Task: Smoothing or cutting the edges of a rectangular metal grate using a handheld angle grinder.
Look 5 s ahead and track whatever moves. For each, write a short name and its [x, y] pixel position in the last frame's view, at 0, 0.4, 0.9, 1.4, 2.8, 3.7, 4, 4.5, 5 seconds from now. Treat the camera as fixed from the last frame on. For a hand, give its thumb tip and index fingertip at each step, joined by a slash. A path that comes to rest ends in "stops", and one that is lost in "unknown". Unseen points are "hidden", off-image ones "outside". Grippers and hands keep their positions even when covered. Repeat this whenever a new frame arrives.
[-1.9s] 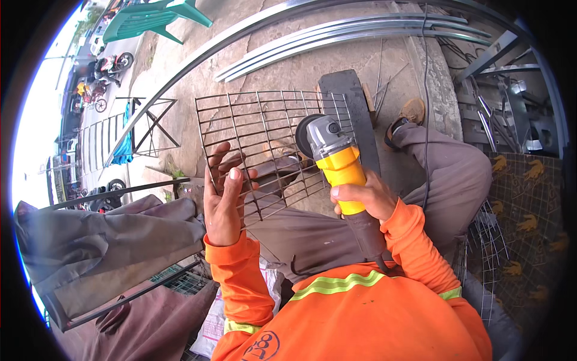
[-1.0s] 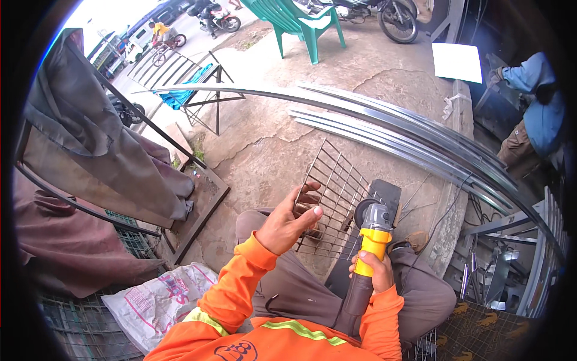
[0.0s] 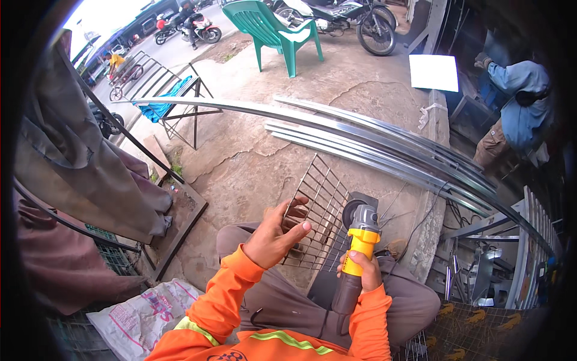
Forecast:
rectangular wire grate: [318, 215] [321, 217] [324, 221] [331, 222] [311, 212] [311, 219] [313, 219] [308, 215] [325, 220]
yellow angle grinder: [358, 253] [360, 249] [367, 243] [369, 249] [351, 241] [339, 303] [329, 300] [348, 234] [360, 236]
left hand: [310, 226]/[306, 203] [315, 230]/[309, 204] [318, 232]/[310, 204] [324, 236]/[316, 206] [294, 203]/[291, 189] [275, 194]/[280, 184] [278, 196]/[282, 185] [279, 196]/[283, 186] [309, 205]/[314, 188]
right hand: [353, 254]/[348, 250] [356, 252]/[351, 246] [365, 242]/[359, 241] [368, 247]/[362, 247] [343, 240]/[339, 238] [331, 314]/[328, 300] [322, 309]/[320, 294] [341, 230]/[337, 228] [351, 230]/[350, 226]

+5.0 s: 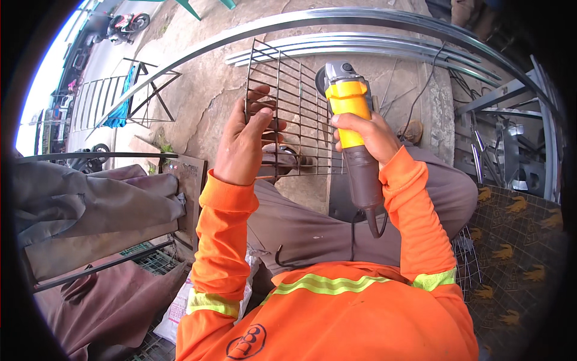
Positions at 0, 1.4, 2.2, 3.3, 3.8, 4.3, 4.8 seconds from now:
rectangular wire grate: [296, 119] [324, 114] [310, 121] [300, 120] [293, 124] [292, 120] [292, 118]
yellow angle grinder: [352, 125] [379, 147] [370, 205] [347, 221] [324, 156] [326, 157] [328, 121]
left hand: [265, 110]/[268, 90] [319, 88]/[314, 76] [300, 92]/[295, 82] [237, 99]/[257, 95] [225, 108]/[240, 102] [227, 108]/[243, 103] [230, 106]/[246, 101]
right hand: [335, 120]/[336, 117] [359, 153]/[369, 155] [354, 216]/[357, 191] [363, 221]/[326, 218] [338, 146]/[305, 145] [342, 148]/[308, 147] [344, 106]/[312, 106]

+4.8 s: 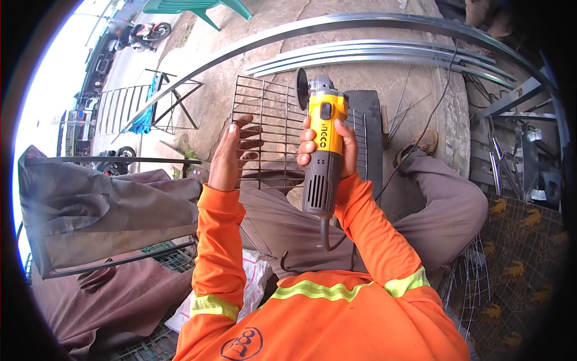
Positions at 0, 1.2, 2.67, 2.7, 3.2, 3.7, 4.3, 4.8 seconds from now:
yellow angle grinder: [325, 135] [331, 147] [354, 196] [354, 195] [334, 208] [328, 209] [349, 233] [353, 211]
left hand: [234, 125]/[251, 118] [233, 126]/[252, 120] [246, 115]/[266, 109] [245, 116]/[266, 110] [237, 119]/[255, 113] stops
right hand: [340, 121]/[310, 121] [348, 133]/[313, 133] [375, 184]/[337, 184] [374, 183]/[336, 183] [354, 197]/[318, 194] [343, 202]/[311, 199] [368, 231]/[332, 224] [374, 203]/[335, 202]

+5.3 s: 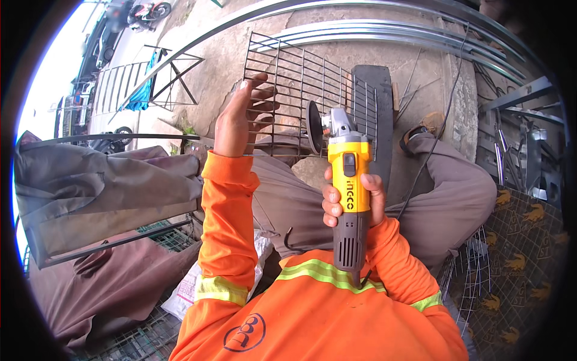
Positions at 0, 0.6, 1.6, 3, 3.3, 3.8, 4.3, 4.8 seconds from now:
rectangular wire grate: [307, 103] [305, 109] [306, 116] [297, 100] [302, 108] [308, 108] stops
yellow angle grinder: [350, 183] [348, 211] [315, 149] [337, 100] [343, 128] [354, 176] [351, 202] [352, 213]
left hand: [246, 82]/[264, 79] [234, 90]/[253, 85] [226, 101]/[242, 97] [257, 98]/[263, 85] [254, 101]/[260, 88] [256, 100]/[259, 85] [253, 98]/[258, 82] [255, 96]/[261, 81]
right hand: [368, 175]/[330, 174] [344, 218]/[328, 207] [302, 143]/[298, 146] [325, 91]/[323, 95] [329, 126]/[326, 125] [343, 175]/[338, 170] [341, 209]/[334, 195] [341, 227]/[338, 204]

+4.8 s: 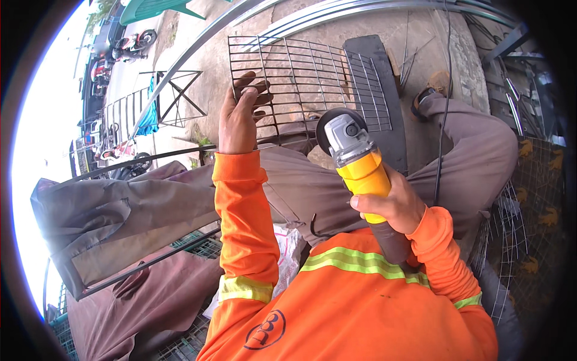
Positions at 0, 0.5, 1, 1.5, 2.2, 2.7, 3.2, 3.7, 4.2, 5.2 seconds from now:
yellow angle grinder: [368, 185] [367, 204] [354, 204] [360, 128] [346, 176] [324, 88] [312, 62] [348, 165] [348, 162] [344, 171]
left hand: [249, 91]/[253, 75] [235, 77]/[256, 71] [220, 81]/[250, 72] [211, 89]/[235, 73] [209, 83]/[240, 65] [219, 81]/[239, 69] [219, 83]/[237, 70] [213, 83]/[240, 65] [211, 84]/[241, 66] [211, 92]/[238, 74]
right hand: [357, 201]/[353, 179] [369, 216]/[349, 205] [363, 207]/[333, 203] [376, 113]/[341, 123] [360, 168]/[323, 172] [335, 70]/[302, 85] [321, 45]/[293, 61] [367, 154]/[324, 163] [372, 147]/[326, 158] [359, 161]/[321, 172]

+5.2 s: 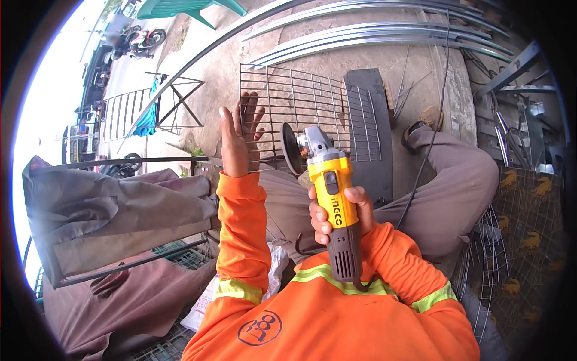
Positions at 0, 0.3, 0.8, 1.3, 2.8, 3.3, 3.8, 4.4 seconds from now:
rectangular wire grate: [307, 117] [307, 116] [306, 115] [306, 117] [292, 121] [292, 119] [295, 121] [296, 124]
yellow angle grinder: [335, 197] [320, 114] [332, 168] [357, 225] [327, 167] [313, 118] [321, 151] [319, 128]
left hand: [221, 109]/[246, 95] [230, 107]/[250, 93] [227, 102]/[248, 90] [225, 104]/[249, 91] [224, 121]/[246, 107] stops
right hand: [349, 188]/[314, 196] [334, 102]/[304, 112] [345, 154]/[311, 164] [364, 226]/[342, 223] [317, 170]/[317, 171] [304, 112]/[303, 123] [311, 148]/[309, 152] [307, 122]/[307, 129]

